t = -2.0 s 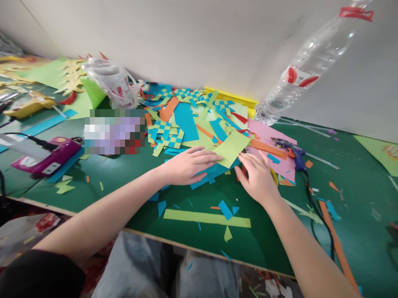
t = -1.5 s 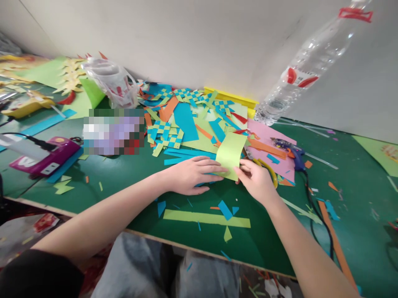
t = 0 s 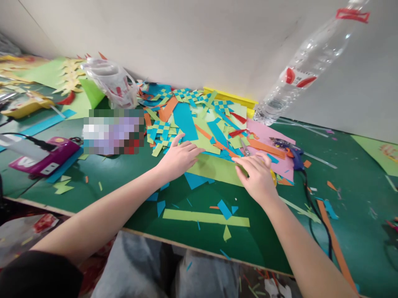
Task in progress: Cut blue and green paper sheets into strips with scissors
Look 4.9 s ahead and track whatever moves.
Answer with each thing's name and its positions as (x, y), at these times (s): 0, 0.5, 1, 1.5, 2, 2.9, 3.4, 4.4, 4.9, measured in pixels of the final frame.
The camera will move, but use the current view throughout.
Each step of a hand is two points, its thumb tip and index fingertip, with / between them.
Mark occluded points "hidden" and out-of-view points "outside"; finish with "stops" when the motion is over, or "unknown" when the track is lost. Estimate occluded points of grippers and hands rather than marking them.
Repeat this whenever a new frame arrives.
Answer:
wide light green paper strip: (218, 169) (217, 173) (212, 179) (215, 175) (216, 175) (219, 175) (218, 171) (212, 139) (232, 150)
left hand: (197, 156)/(204, 152) (198, 160)/(202, 163) (204, 168)/(199, 168) (197, 158)/(201, 162) (204, 176)/(210, 166) (204, 171)/(211, 166) (204, 172)/(212, 162) (205, 154)/(207, 148) (209, 162)/(209, 151)
right hand: (239, 165)/(232, 161) (238, 168)/(230, 171) (230, 175)/(227, 177) (230, 173)/(230, 175) (232, 176)/(226, 178) (228, 180)/(225, 175) (231, 175)/(224, 176) (223, 153)/(225, 142) (221, 155)/(219, 150)

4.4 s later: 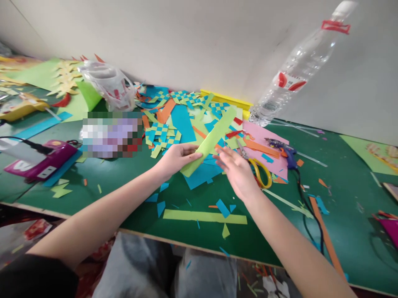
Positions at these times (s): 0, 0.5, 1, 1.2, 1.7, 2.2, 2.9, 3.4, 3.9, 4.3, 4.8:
wide light green paper strip: (210, 141) (229, 150) (233, 149) (233, 149) (235, 149) stops
left hand: (204, 155)/(206, 149) (207, 163)/(207, 151) (208, 167)/(207, 163) (207, 168)/(206, 164) (210, 166)/(206, 170) stops
right hand: (221, 154)/(222, 143) (219, 156)/(217, 151) (224, 154)/(221, 150) (224, 155)/(222, 151) (226, 154)/(225, 149) (226, 154)/(225, 151) (227, 153)/(226, 151) (227, 154)/(225, 152) (226, 154)/(225, 152) (226, 154)/(225, 153) (224, 156)/(220, 154)

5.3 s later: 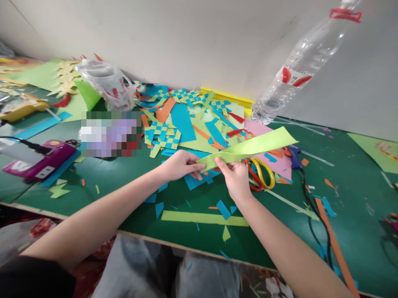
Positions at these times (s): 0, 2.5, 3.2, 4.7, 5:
wide light green paper strip: (243, 150) (252, 158) (243, 151) (235, 153) (233, 154)
left hand: (208, 167)/(206, 172) (210, 173)/(208, 173) (209, 172)/(205, 172) (209, 176)/(205, 179) (209, 178)/(204, 180)

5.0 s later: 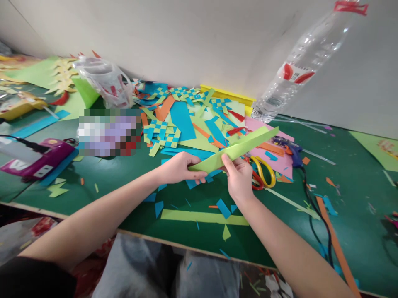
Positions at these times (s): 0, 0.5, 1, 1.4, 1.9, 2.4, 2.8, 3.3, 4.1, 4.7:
wide light green paper strip: (233, 152) (232, 152) (229, 155) (229, 155) (229, 155) (231, 156) (230, 151) (196, 136) (187, 138) (201, 138)
left hand: (209, 177)/(204, 179) (210, 178)/(205, 181) (208, 184)/(205, 187) (208, 184)/(205, 187) (207, 181)/(204, 184) (204, 180)/(202, 184) (203, 165)/(198, 169) (173, 124)/(169, 135) (207, 159)/(200, 164) (206, 160)/(200, 165)
right hand: (223, 155)/(220, 157) (225, 154)/(222, 153) (228, 151)/(225, 152) (230, 150)/(226, 151) (233, 147)/(230, 149) (238, 146)/(236, 157) (248, 142)/(245, 146) (228, 150)/(232, 147) (210, 163)/(214, 164) (207, 167)/(208, 171)

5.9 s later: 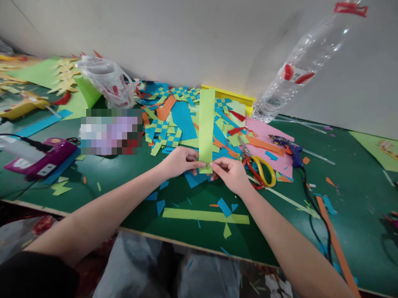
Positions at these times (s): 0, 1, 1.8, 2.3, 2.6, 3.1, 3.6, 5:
wide light green paper strip: (206, 132) (211, 126) (205, 136) (205, 133) (208, 138) (207, 139) (209, 143) (211, 156)

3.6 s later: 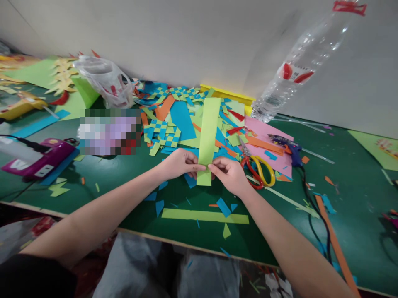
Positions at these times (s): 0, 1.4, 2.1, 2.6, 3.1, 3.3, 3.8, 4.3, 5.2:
wide light green paper strip: (208, 142) (210, 156) (208, 162) (207, 167) (205, 172) (205, 173) (209, 166) (217, 158) (229, 150)
right hand: (208, 166)/(210, 169) (208, 166)/(209, 168) (208, 166)/(208, 170) (208, 164)/(211, 169) (207, 165)/(207, 170) (208, 164)/(209, 171) (211, 161)/(213, 168) (221, 153)/(222, 162) (233, 147)/(232, 156)

